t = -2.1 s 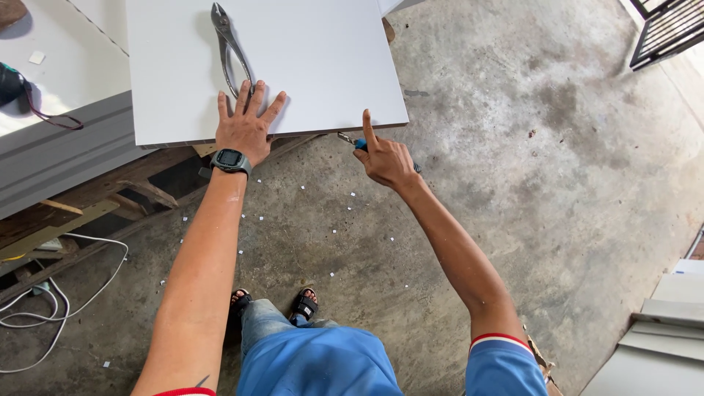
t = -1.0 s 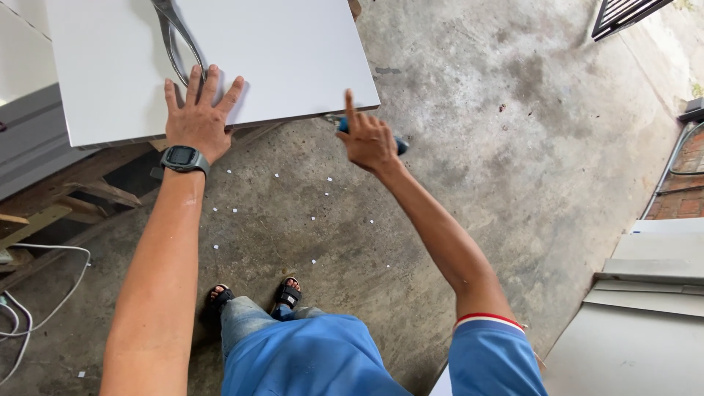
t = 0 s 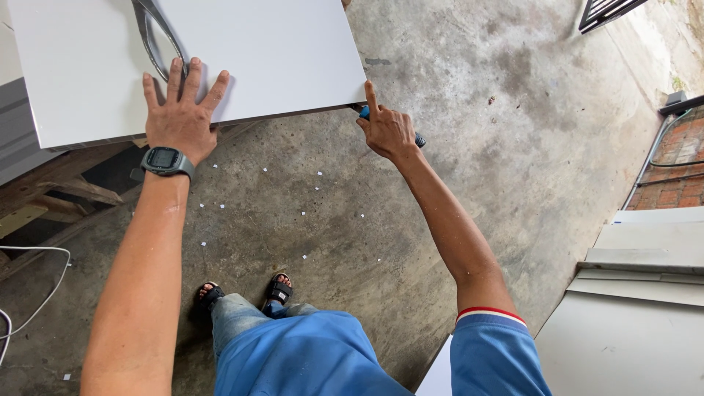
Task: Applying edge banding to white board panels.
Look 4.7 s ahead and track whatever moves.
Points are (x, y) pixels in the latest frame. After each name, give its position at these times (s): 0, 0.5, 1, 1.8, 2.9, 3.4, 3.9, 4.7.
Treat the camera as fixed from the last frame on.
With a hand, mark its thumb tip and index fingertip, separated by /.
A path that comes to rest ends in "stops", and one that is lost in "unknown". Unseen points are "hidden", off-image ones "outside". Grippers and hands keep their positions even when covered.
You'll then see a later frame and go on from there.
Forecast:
blue and black utility knife: (387, 124) (371, 127) (377, 127) (365, 123) (164, 113) (7, 19) outside outside
long gray notched edge banding strip: hidden hidden hidden hidden hidden outside outside (249, 185)
left hand: (219, 130)/(226, 75) (215, 132)/(224, 75) (214, 128)/(224, 75) (215, 129)/(222, 75) outside outside unknown
right hand: (356, 121)/(372, 81) (347, 129)/(359, 82) (345, 126)/(360, 85) (332, 127)/(344, 86) (103, 87)/(108, 49) outside outside (275, 183)/(265, 172)

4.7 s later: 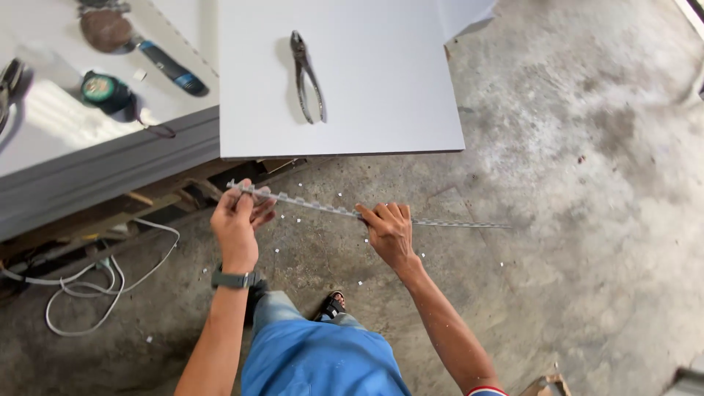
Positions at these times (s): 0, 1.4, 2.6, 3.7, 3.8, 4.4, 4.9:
long gray notched edge banding strip: (368, 217) (367, 162) (374, 161) (375, 160) (377, 160) (369, 157) (375, 155)
left hand: (248, 197)/(249, 184) (235, 167)/(235, 168) (276, 173)/(264, 156) (298, 171)/(261, 149) (301, 172)/(264, 146) (341, 168)/(311, 150) (344, 166)/(317, 150)
right hand: (367, 217)/(361, 206) (367, 170)/(367, 166) (366, 170)/(373, 167) (347, 171)/(379, 147) (348, 170)/(379, 149) (357, 168)/(373, 156) (345, 167)/(370, 151)

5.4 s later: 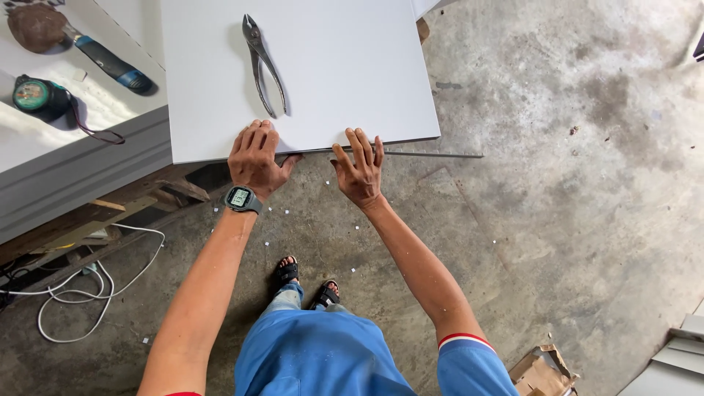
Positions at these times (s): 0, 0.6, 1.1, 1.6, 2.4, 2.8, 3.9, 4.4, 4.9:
long gray notched edge banding strip: (327, 151) (328, 153) (328, 154) (329, 157) (327, 165) (326, 164) (327, 168) (330, 163) (328, 159)
left hand: (297, 155)/(276, 132) (302, 156)/(277, 132) (305, 154)/(280, 137) (315, 159)/(283, 143) (312, 167)/(270, 146) (323, 164)/(296, 139) (310, 169)/(301, 149) (297, 165)/(275, 143) (296, 162)/(274, 137)
right hand: (333, 159)/(334, 144) (337, 152)/(341, 152) (315, 158)/(340, 147) (310, 156)/(340, 146) (374, 160)/(413, 127) (372, 162)/(410, 131) (332, 164)/(339, 151) (332, 160)/(341, 149) (321, 156)/(336, 148)

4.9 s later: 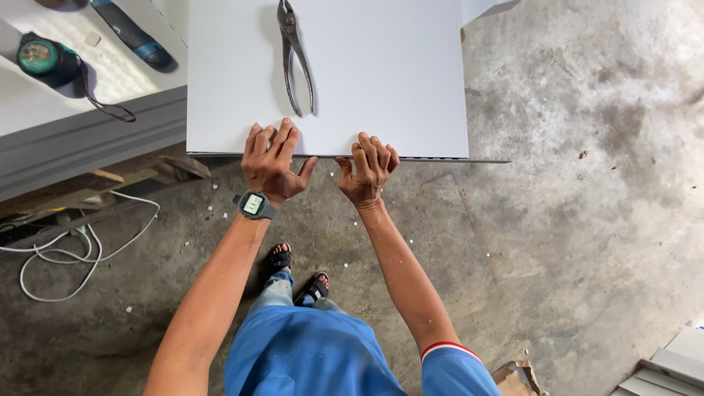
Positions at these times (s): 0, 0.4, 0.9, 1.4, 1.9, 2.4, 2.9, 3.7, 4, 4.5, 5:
steel slip-joint pliers: (295, 55) (295, 55) (295, 55) (295, 55) (295, 55) (295, 55) (295, 55) (295, 55) (271, 26) (395, 123) (292, 211)
long gray notched edge banding strip: (344, 157) (339, 150) (337, 156) (335, 135) (336, 139) (342, 140) (342, 138) (264, 224) (206, 246) (212, 171) (194, 5)
left hand: (313, 156)/(294, 128) (304, 147)/(301, 142) (314, 157)/(297, 146) (302, 139)/(291, 137) (286, 134)/(239, 108) (261, 137)/(175, 114) (259, 135)/(211, 117) (226, 192)/(230, 190) (156, 216)/(154, 213) (95, 179)/(101, 179) (177, 75)/(176, 65)
right hand: (338, 153)/(353, 147) (351, 148)/(347, 150) (346, 153)/(344, 153) (345, 136)/(346, 136) (344, 136)/(350, 136) (314, 142)/(348, 126) (317, 140)/(345, 126) (304, 126)/(321, 106) (256, 57)/(298, 38) (394, 151)/(384, 131) (303, 238)/(286, 198)

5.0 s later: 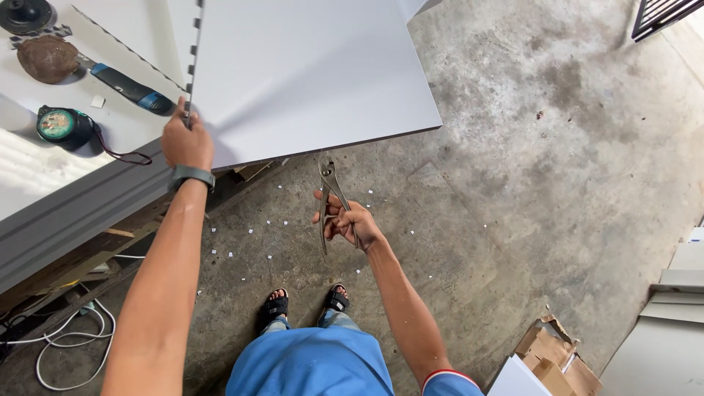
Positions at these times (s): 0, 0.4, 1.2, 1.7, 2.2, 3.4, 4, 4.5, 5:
steel slip-joint pliers: (333, 202) (336, 193) (335, 186) (338, 189) (341, 190) (329, 81) (323, 84) stops
long gray notched edge banding strip: (195, 49) (213, 57) (208, 61) (209, 63) (213, 58) (284, 155) (314, 180) (324, 152) (323, 144)
left hand: (192, 115)/(187, 107) (201, 115)/(190, 99) (199, 113)/(189, 98) (200, 113)/(189, 98) (201, 115)/(190, 99) (217, 206)/(210, 201) (266, 190)/(257, 187) (196, 177)/(183, 164) (193, 171)/(175, 163)
right hand: (344, 227)/(317, 198) (346, 217)/(316, 190) (338, 187)/(317, 187) (347, 181)/(323, 188) (348, 179)/(329, 196) (328, 103)/(348, 90) (357, 182)/(361, 171) (359, 150)/(364, 142) (366, 138)/(372, 138)

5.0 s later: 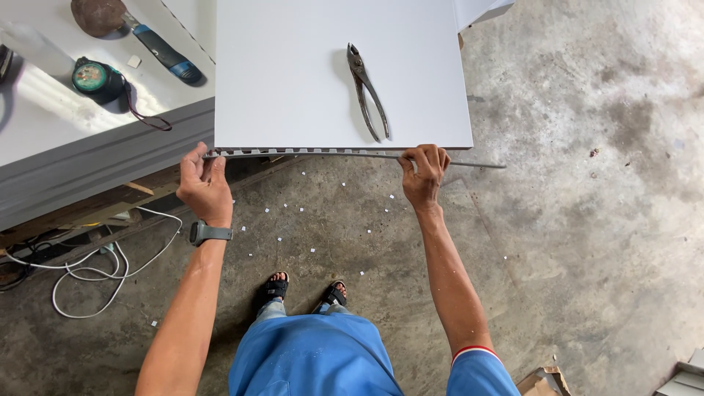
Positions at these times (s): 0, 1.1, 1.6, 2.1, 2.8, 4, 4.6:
long gray notched edge banding strip: (352, 153) (357, 148) (363, 150) (360, 150) (360, 152) (360, 140) (352, 139)
white board panel: (339, 57) (339, 57) (339, 57) (339, 57) (339, 57) (327, 38) (327, 46)
left hand: (220, 156)/(205, 146) (245, 148)/(205, 134) (253, 149)/(233, 137) (263, 153)/(231, 135) (263, 154)/(232, 143) (239, 145)/(217, 138) (234, 141)/(217, 131)
right hand: (397, 154)/(404, 156) (396, 148)/(405, 146) (350, 150)/(378, 145) (338, 152)/(375, 147) (358, 151)/(384, 144) (445, 137)/(447, 116) (444, 139)/(448, 122)

